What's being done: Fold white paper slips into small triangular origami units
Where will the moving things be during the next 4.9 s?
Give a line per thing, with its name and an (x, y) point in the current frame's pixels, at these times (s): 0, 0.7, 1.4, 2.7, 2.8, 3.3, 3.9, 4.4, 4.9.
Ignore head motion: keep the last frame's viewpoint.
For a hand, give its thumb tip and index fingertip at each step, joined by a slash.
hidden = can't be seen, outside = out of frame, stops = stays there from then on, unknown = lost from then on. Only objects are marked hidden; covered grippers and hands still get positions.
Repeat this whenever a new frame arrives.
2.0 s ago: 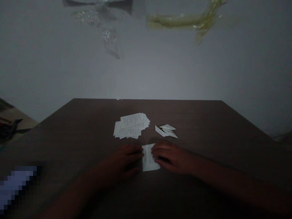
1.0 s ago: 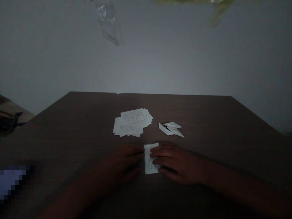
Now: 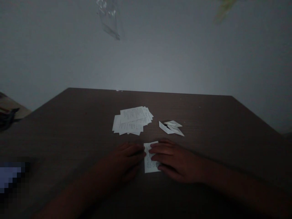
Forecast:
left hand: (135, 164)/(148, 157) (137, 163)/(147, 157) (143, 161)/(145, 159) (146, 163)/(146, 156) (146, 164)/(147, 153) (145, 163)/(148, 152) (143, 163)/(149, 150) (144, 163)/(150, 151) (144, 161)/(152, 152)
right hand: (159, 167)/(149, 162) (158, 170)/(146, 158) (157, 156)/(153, 156) (157, 157)/(158, 153) (157, 158)/(158, 154) (158, 144)/(161, 143) (159, 147)/(164, 149) (158, 146)/(165, 148) (159, 144)/(165, 147)

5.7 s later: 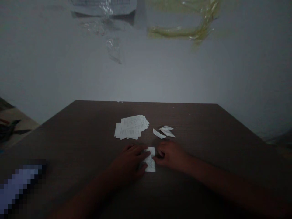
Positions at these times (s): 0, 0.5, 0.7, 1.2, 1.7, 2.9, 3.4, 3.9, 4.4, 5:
left hand: (142, 164)/(151, 155) (145, 165)/(151, 155) (146, 166)/(151, 155) (146, 169)/(151, 155) (146, 168)/(151, 155) (146, 168)/(151, 156) (147, 168)/(151, 155) (144, 166)/(149, 158) (142, 160)/(147, 158) (138, 155)/(140, 157)
right hand: (155, 158)/(162, 158) (158, 164)/(164, 163) (159, 167)/(164, 166) (157, 172)/(162, 169) (158, 150)/(163, 151) (157, 166)/(163, 166) (156, 148)/(162, 150) (158, 148)/(157, 150) (155, 150)/(156, 152) (154, 164)/(148, 164)

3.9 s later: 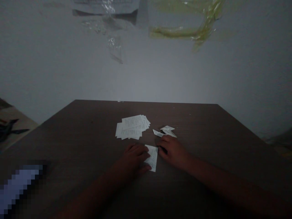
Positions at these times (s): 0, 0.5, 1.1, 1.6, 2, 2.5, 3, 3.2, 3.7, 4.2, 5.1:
left hand: (145, 167)/(150, 159) (143, 161)/(148, 159) (139, 156)/(141, 158) (137, 160)/(142, 161) (132, 162)/(144, 161) (131, 162)/(144, 160) (132, 163)/(141, 165) (132, 163)/(140, 166) (132, 163)/(141, 165) (133, 163)/(141, 165) (139, 162)/(145, 155)
right hand: (159, 149)/(158, 151) (156, 150)/(157, 152) (155, 165)/(150, 165) (153, 173)/(144, 163) stops

